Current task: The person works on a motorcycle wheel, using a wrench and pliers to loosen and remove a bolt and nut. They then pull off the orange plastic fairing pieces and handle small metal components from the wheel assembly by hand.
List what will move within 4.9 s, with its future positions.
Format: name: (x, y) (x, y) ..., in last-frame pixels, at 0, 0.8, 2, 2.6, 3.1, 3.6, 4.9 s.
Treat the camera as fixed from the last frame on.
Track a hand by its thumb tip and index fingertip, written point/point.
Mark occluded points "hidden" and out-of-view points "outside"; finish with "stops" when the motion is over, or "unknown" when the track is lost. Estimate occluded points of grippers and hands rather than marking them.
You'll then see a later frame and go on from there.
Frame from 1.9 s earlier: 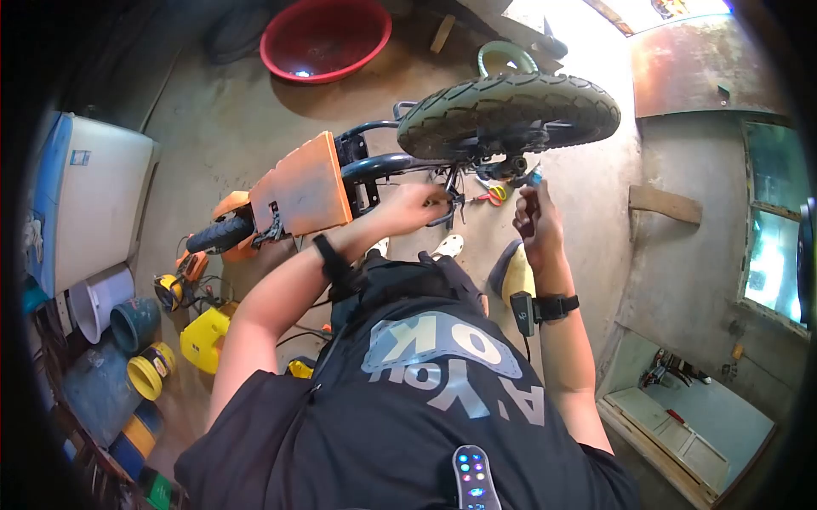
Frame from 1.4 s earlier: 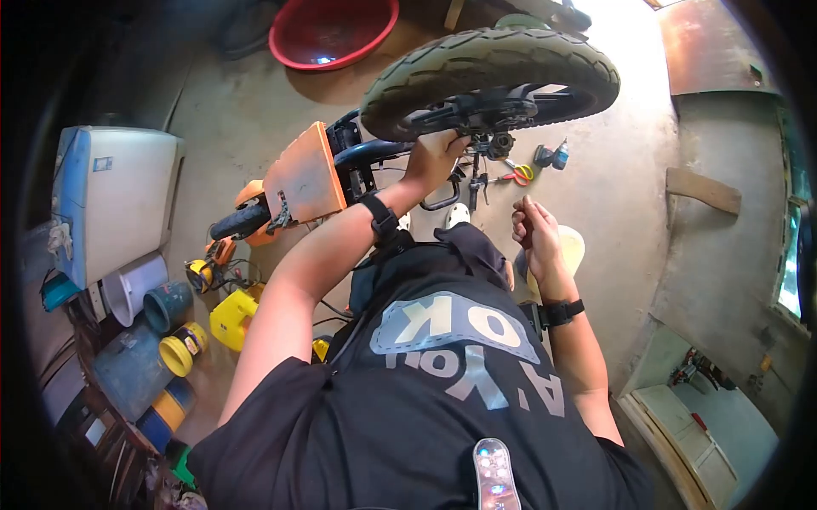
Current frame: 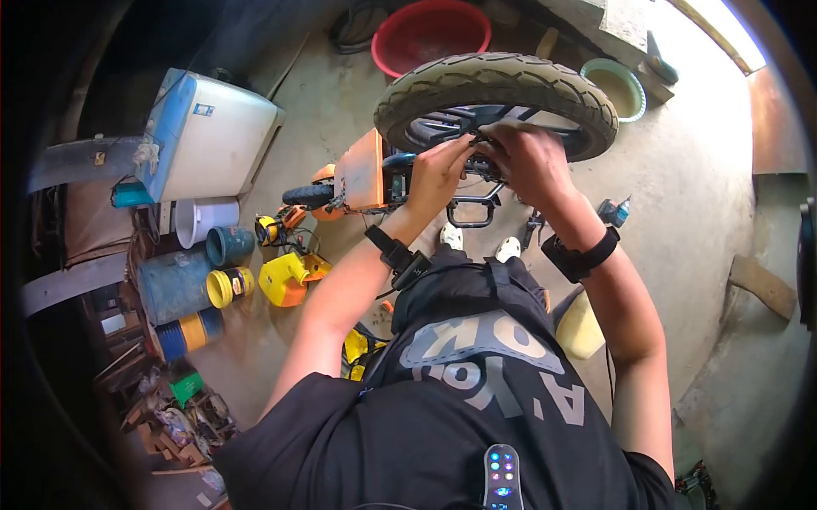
left hand: (468, 151)/(470, 137) (475, 153)/(481, 138) (431, 280)/(437, 273) (465, 297)/(468, 290) (509, 285)/(509, 278) (465, 307)/(467, 300) (404, 299)/(404, 293)
right hand: (484, 146)/(492, 139) (506, 181)/(513, 160) (406, 355)/(404, 352) (387, 367)/(384, 361) (353, 315)/(351, 309) (358, 315)/(357, 309) (420, 311)/(415, 309)

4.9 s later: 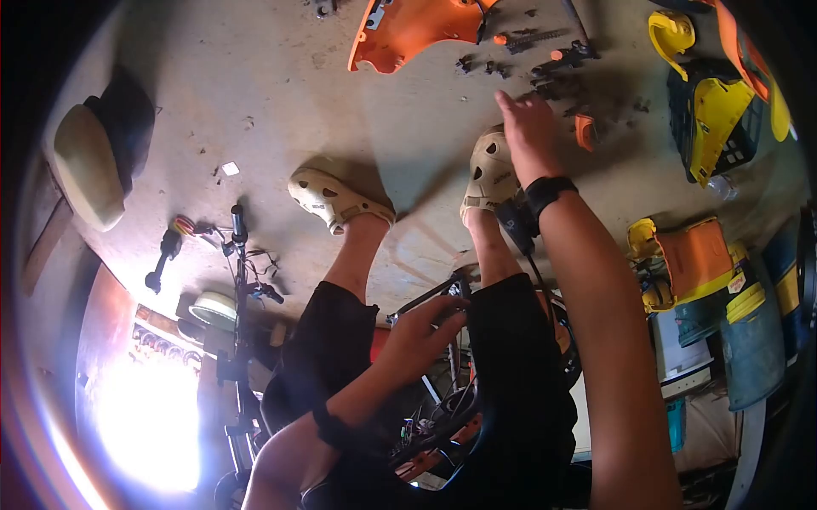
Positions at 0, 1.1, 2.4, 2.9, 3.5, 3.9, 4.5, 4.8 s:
orange plastic fairing: (411, 25) (390, 1) outside outside stops
left hand: (461, 320)/(463, 306) (445, 305)/(450, 292) (446, 299)/(449, 288) (433, 296)/(436, 286) (349, 253)/(385, 264) (381, 264)/(400, 288) (413, 301)/(423, 292) (421, 356)/(427, 334)
right hand: (495, 94)/(513, 95) (409, 55)/(396, 64) (373, 50)/(377, 53) (509, 48)/(533, 50) (437, 152)/(446, 135) (456, 68)/(479, 73) (507, 165)/(508, 164) (576, 303)/(577, 295)

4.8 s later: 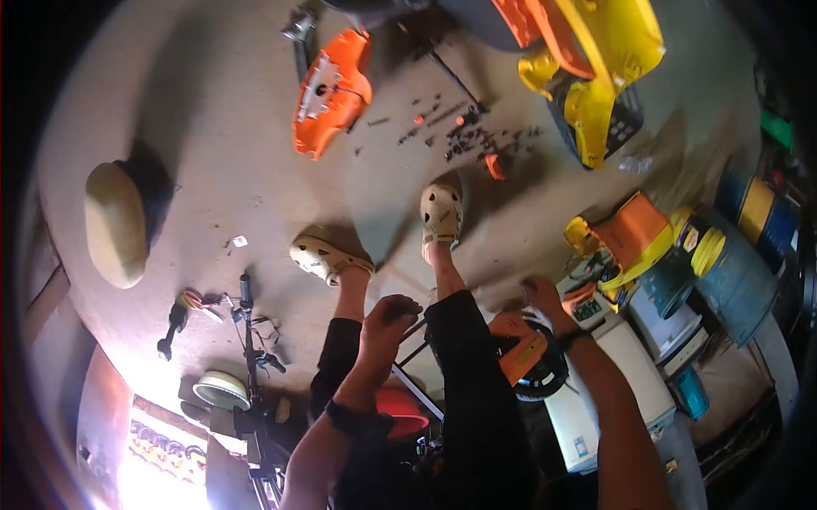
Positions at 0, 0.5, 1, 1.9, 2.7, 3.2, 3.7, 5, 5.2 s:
left hand: (409, 319)/(410, 303) outside unknown
right hand: (522, 285)/(522, 281) (457, 444)/(455, 428) unknown

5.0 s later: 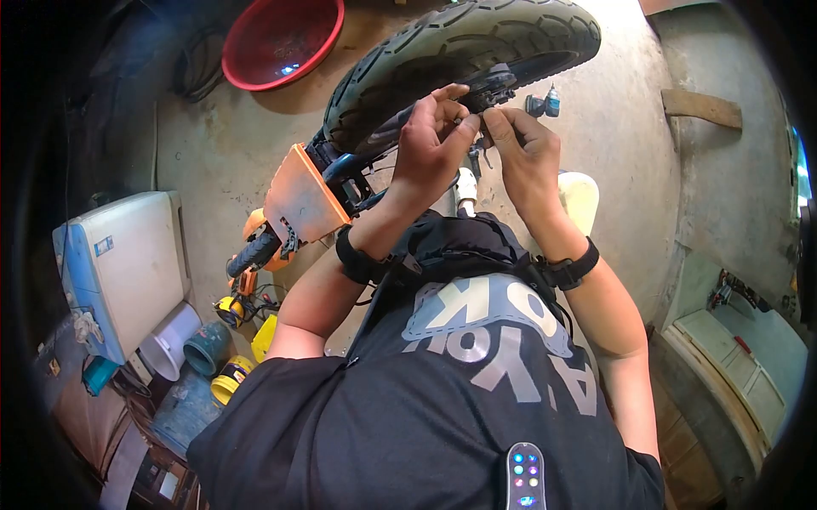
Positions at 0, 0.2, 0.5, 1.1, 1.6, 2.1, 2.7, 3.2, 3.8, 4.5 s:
small black metal bracket: (483, 124) (482, 122) (481, 121) (485, 106) (485, 107) (482, 107) (485, 104) (482, 106) (480, 105) (488, 97)
small metal bolt: hidden hidden hidden (456, 125) (467, 117) (468, 110) (474, 102) hidden hidden hidden
left hand: (472, 122)/(467, 91) (473, 124)/(467, 100) (470, 125)/(472, 106) (472, 125)/(474, 110) (469, 126)/(467, 104) (463, 119)/(469, 107) (474, 111)/(476, 100) (469, 126)/(460, 105) (463, 118)/(462, 103) (493, 115)/(479, 80)
right hand: (487, 116)/(483, 120) (488, 115)/(485, 119) (487, 116)/(482, 119) (486, 117)/(483, 89) (488, 114)/(481, 90) (485, 115)/(479, 90) (487, 113)/(481, 89) (485, 116)/(476, 88) (485, 119)/(479, 89) (518, 120)/(514, 118)

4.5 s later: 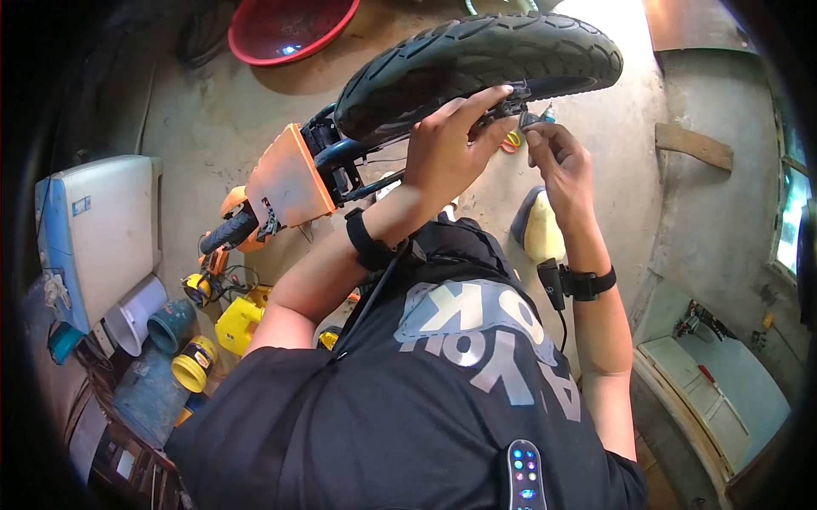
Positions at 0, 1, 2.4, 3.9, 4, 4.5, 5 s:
small black metal bracket: (508, 107) (507, 108) (485, 120) stops
motorcycle front wheel: (479, 76) (479, 76) (479, 76) (479, 76) (479, 76) (494, 69) (491, 70)
left hand: (509, 126)/(503, 89) (503, 119)/(502, 94) (475, 127)/(473, 108) (489, 129)/(482, 100) (489, 131)/(481, 100) (428, 110)/(405, 32) (416, 113)/(401, 35)
right hand: (530, 134)/(525, 132) (523, 114)/(508, 126) (500, 118)/(498, 134) (501, 107)/(506, 136) (501, 105)/(509, 134) stops

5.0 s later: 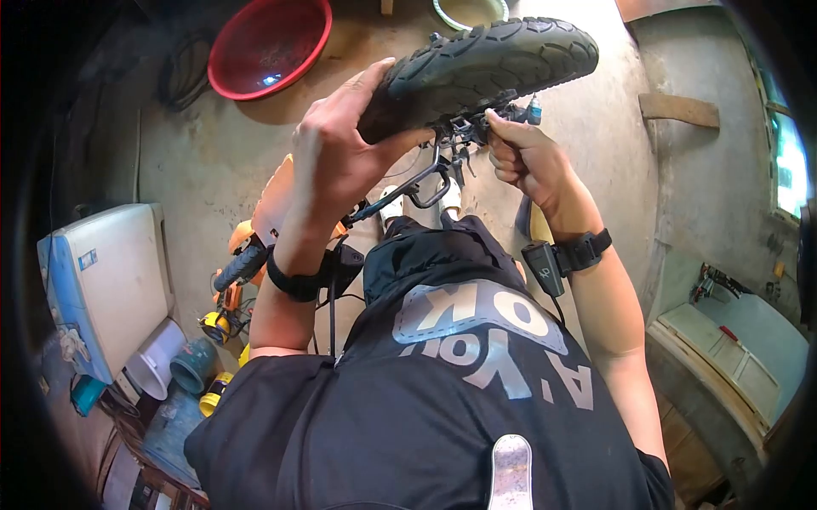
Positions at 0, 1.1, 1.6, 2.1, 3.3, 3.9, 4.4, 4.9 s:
motorcycle front wheel: (477, 78) (461, 84) stops
left hand: (417, 131)/(392, 59) (487, 131)/(484, 103) (486, 128)/(483, 106) (487, 129)/(484, 107) (478, 132)/(475, 106) (475, 132)/(476, 106) stops
right hand: (491, 112)/(508, 139) (494, 112)/(502, 134) (502, 121)/(501, 137) (550, 163)/(518, 149) (487, 127)/(485, 107) (488, 127)/(489, 107) (478, 124)/(489, 108) (478, 127)/(494, 110)

